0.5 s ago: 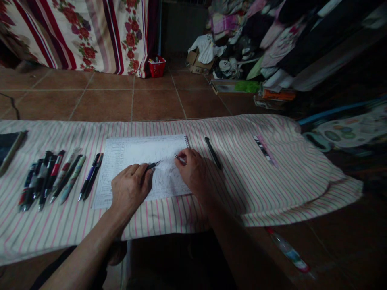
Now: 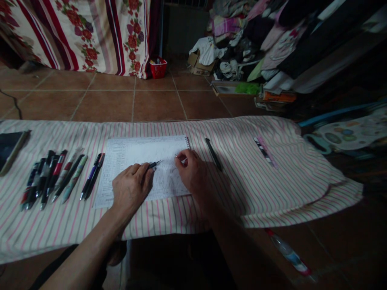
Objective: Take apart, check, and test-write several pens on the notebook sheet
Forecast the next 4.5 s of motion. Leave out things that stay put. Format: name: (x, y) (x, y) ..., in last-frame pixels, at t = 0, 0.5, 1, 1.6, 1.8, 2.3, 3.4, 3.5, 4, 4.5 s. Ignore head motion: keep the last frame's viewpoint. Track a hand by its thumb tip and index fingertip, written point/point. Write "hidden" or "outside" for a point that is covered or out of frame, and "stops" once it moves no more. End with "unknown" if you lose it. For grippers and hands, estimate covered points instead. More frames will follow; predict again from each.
black pen grip sleeve: (152, 165) (153, 164) (153, 167) (154, 165) (155, 164) (170, 153) (169, 155) (169, 156) stops
left hand: (152, 170)/(149, 166) (153, 171)/(152, 166) (152, 176)/(154, 164) (150, 174)/(150, 169) (150, 174)/(150, 168) (146, 176)/(146, 170) (146, 173)/(146, 167) stops
right hand: (177, 158)/(178, 159) (156, 167)/(155, 173) (156, 163)/(157, 172) (157, 161)/(157, 167) (158, 161)/(158, 166) (173, 150)/(172, 157) (168, 157)/(170, 160) (166, 159)/(167, 163) (159, 168)/(159, 173) (157, 165)/(155, 174)

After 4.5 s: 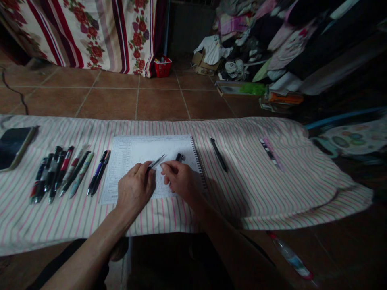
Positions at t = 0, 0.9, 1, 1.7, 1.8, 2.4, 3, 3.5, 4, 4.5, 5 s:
clear pen barrel with black label: (151, 168) (155, 171) (156, 171) (155, 170) (156, 170) (155, 170) (152, 171) (151, 172) (145, 175) (139, 176) (135, 176)
black ink refill: (158, 161) (165, 163) (165, 163) (165, 162) (165, 163) (163, 162) (161, 165) (162, 165) (161, 164) (164, 161) (170, 157)
left hand: (152, 171)/(151, 163) (157, 175)/(156, 169) (157, 175)/(158, 170) (158, 175)/(155, 169) (158, 175)/(156, 169) (156, 174)/(155, 170) (155, 174)/(151, 173) (152, 176)/(149, 174) (147, 179)/(143, 174) (142, 181)/(138, 174) (137, 182)/(133, 174)
right hand: (163, 164)/(161, 172) (161, 163)/(163, 174) (161, 163)/(163, 174) (159, 162)/(163, 173) (160, 162)/(165, 174) (160, 160)/(161, 173) (168, 157)/(164, 160) (171, 154)/(167, 158) (173, 153)/(170, 156) (179, 150)/(176, 153) (186, 146)/(184, 150)

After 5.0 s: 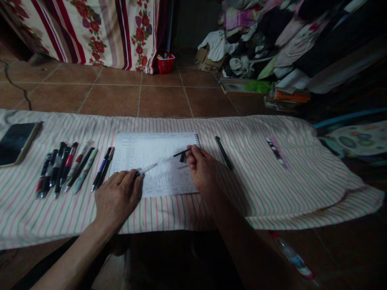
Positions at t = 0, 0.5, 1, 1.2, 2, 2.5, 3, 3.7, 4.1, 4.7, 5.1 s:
clear pen barrel with black label: (139, 173) (139, 170) (139, 170) (140, 170) (141, 169) (145, 167) (149, 169) (149, 169) (149, 168) (120, 150) (132, 155)
black ink refill: (176, 155) (171, 159) (167, 164) (165, 166) (169, 160) stops
left hand: (141, 179)/(137, 171) (139, 174)/(136, 166) (144, 175)/(139, 164) (144, 174)/(139, 163) (141, 172)/(140, 166) (142, 171)/(141, 164) (147, 173)/(150, 164) (150, 168)/(154, 159) (151, 167)/(156, 157) (126, 153)/(130, 146) (135, 158)/(137, 153)
right hand: (192, 144)/(189, 148) (185, 147)/(182, 151) (176, 151)/(173, 156) (175, 152)/(172, 157) (168, 156)/(169, 157) (160, 167)/(157, 162) (154, 172)/(152, 168) (150, 179)/(145, 168) (158, 176)/(148, 161) (164, 170)/(157, 155) (165, 163)/(159, 156)

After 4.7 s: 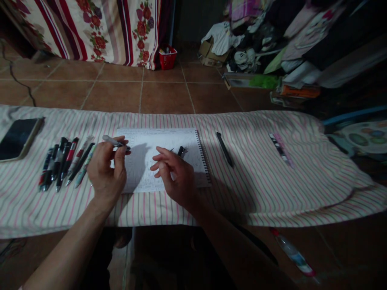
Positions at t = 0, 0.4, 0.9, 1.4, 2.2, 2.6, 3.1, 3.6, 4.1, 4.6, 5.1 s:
clear pen barrel with black label: (118, 144) (130, 149) (144, 156) (146, 151) (139, 150) (139, 151) (140, 151) (149, 156) (129, 153) (141, 160) (156, 160)
left hand: (124, 147)/(128, 140) (133, 153)/(135, 147) (143, 162)/(146, 152) (132, 152)/(134, 145) (127, 149)/(123, 141) (128, 149)/(122, 143) (129, 148)/(125, 143) (145, 163)/(146, 155) (138, 154)/(141, 150) (144, 161)/(148, 158) (161, 160)/(157, 158)
right hand: (162, 164)/(155, 149) (163, 157)/(157, 151) (160, 157)/(160, 142) (173, 146)/(170, 146) (164, 152)/(162, 149) (163, 151)/(161, 151) (165, 152)/(162, 151) (174, 149)/(168, 143) (171, 150)/(167, 145) (189, 144)/(187, 141) (185, 146)/(182, 144)

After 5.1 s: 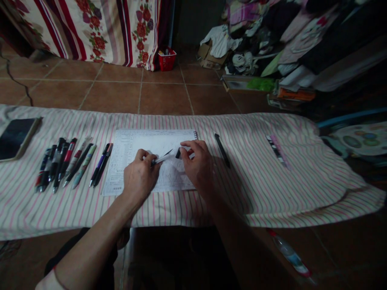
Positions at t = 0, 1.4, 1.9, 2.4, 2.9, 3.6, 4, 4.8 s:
black ink refill: (167, 153) (166, 157) (195, 141) (191, 142) (191, 143) stops
right hand: (184, 148)/(181, 146) (165, 152)/(168, 164) (203, 135)/(194, 140) (200, 136)/(190, 141) (200, 137)/(190, 141) (199, 140)/(190, 142) stops

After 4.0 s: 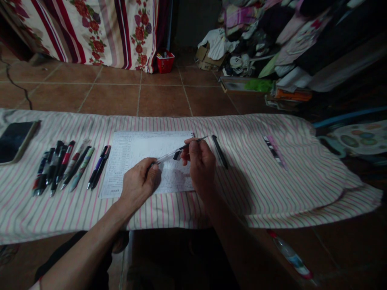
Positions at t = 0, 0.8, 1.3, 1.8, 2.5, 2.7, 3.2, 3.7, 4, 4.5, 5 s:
black ink refill: (186, 146) (186, 146) (186, 146) (186, 146) (186, 147) (186, 148) (186, 148) (185, 149) (183, 150) (176, 152) (169, 156)
right hand: (193, 141)/(185, 144) (194, 142)/(185, 144) (193, 143)/(185, 145) (193, 142)/(185, 145) (193, 144)/(185, 146) (193, 144)/(185, 146) (192, 144)/(184, 146) (192, 145)/(184, 147) (190, 146)/(182, 149) (180, 150)/(179, 149) (173, 154)/(171, 153)

